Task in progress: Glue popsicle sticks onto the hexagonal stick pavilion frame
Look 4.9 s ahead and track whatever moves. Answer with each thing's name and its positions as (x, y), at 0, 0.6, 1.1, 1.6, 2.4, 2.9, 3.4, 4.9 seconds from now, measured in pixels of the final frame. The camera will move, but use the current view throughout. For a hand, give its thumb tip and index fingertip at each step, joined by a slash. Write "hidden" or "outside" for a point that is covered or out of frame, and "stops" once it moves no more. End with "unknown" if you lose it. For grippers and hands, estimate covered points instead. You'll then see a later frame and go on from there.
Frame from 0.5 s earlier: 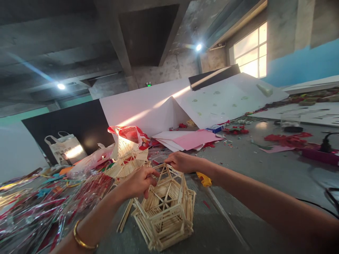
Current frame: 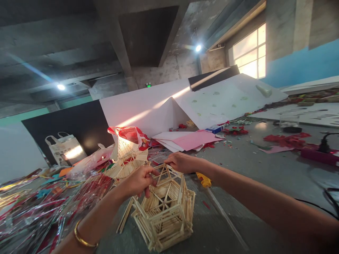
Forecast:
left hand: (156, 181)/(160, 177) (154, 180)/(158, 176) (156, 183)/(159, 176) (156, 181)/(159, 174) (156, 180)/(157, 175) (156, 180)/(158, 175) (156, 181)/(157, 175) (153, 187)/(153, 186)
right hand: (172, 164)/(171, 171) (172, 164)/(171, 169) (171, 163)/(170, 171) (170, 164)/(169, 171) (171, 163)/(170, 169) (173, 161)/(171, 166) (164, 180)/(159, 174) (164, 184)/(163, 179)

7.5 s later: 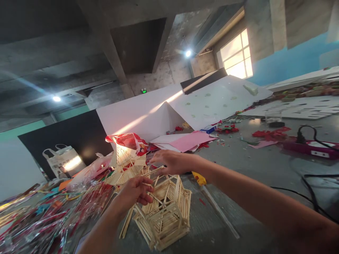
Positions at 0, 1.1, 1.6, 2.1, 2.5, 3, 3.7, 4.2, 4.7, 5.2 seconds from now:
thin wooden stick: (153, 172) (160, 169) stops
left hand: (152, 186)/(152, 183) (153, 187)/(151, 183) (146, 186)/(148, 174) (154, 192)/(152, 192) (155, 189)/(153, 191) (153, 192)/(152, 184) (145, 188)/(146, 173) (142, 186)/(145, 173) (154, 195)/(156, 175) (158, 187)/(161, 182)
right hand: (156, 176)/(152, 168) (163, 143)/(162, 141) (163, 142)/(163, 140) (164, 143)/(164, 140) (165, 146)/(164, 145) (168, 163)/(169, 169) (169, 167)/(168, 172) (169, 168)/(167, 172) (171, 164)/(169, 169) (171, 164)/(170, 168)

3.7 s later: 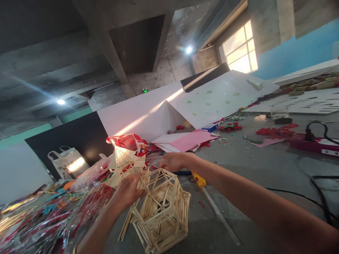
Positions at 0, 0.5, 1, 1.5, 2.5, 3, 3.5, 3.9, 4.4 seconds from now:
left hand: (143, 190)/(144, 175) (140, 188)/(143, 174) (151, 198)/(153, 177) (155, 189)/(158, 184) (154, 190)/(159, 182) (153, 195)/(158, 176) (148, 192)/(153, 175) stops
right hand: (167, 168)/(166, 173) (166, 170)/(165, 173) (169, 165)/(167, 171) (168, 166)/(168, 169) (169, 165)/(171, 167) (170, 164)/(171, 165) stops

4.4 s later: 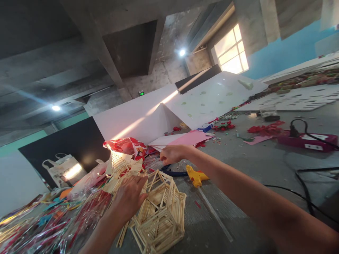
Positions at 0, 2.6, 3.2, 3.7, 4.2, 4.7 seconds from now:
yellow hot glue gun: (196, 176) (192, 177) (186, 162) (184, 158) (183, 172) (191, 181)
thin wooden stick: hidden (117, 195) (121, 184) (126, 182) (143, 183) (152, 178)
left hand: (143, 193)/(148, 179) (120, 194)/(121, 197) (124, 182)/(123, 185) (129, 179)/(128, 183) (145, 179)/(143, 185) (156, 177)/(151, 179)
right hand: (166, 165)/(166, 166) (206, 181)/(200, 181) (200, 167)/(189, 161) (186, 162)/(185, 158) (182, 183)/(182, 171) (186, 193)/(187, 179)

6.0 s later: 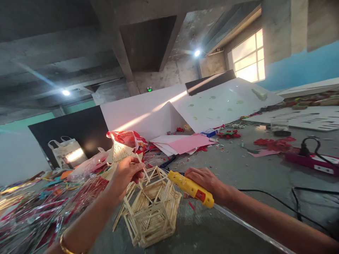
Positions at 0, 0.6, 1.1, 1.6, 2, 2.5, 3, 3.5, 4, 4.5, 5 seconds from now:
yellow hot glue gun: (191, 188) (191, 181) (191, 176) (190, 176) (190, 177) (188, 176) (188, 175) (188, 176) (189, 177) (188, 177) (188, 175)
thin wooden stick: (142, 167) (153, 188) (157, 194) hidden hidden hidden hidden hidden hidden hidden hidden
left hand: (146, 164)/(142, 164) (151, 188)/(152, 187) (154, 192)/(157, 194) (151, 191)/(151, 198) (151, 193)/(148, 198) (146, 191)/(147, 194) (152, 195)/(153, 197) (152, 193)/(153, 197) (151, 191)/(151, 197) (151, 189)/(151, 195) (149, 190)/(149, 196)
right hand: (185, 194)/(185, 185) (184, 188)/(186, 179) (183, 182)/(187, 176) (182, 182)/(186, 175) (182, 182)/(185, 176) (180, 180)/(182, 174) (181, 181)/(183, 174) (181, 180)/(183, 175) (181, 181)/(183, 176) (182, 182)/(183, 176) (182, 178)/(183, 174)

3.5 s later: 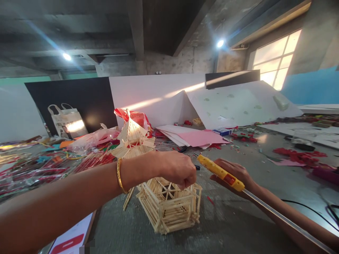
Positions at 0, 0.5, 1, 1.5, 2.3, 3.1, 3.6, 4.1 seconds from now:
yellow hot glue gun: (221, 173) (223, 173) (222, 174) (218, 173) (215, 173) (215, 176) (219, 179) (222, 183)
right hand: (211, 175)/(213, 170) (211, 177)/(212, 171) (211, 177)/(212, 172) (211, 174)/(212, 169) (214, 174)/(220, 176) (214, 176)/(219, 179) (218, 183)/(219, 184) (223, 188)/(218, 187)

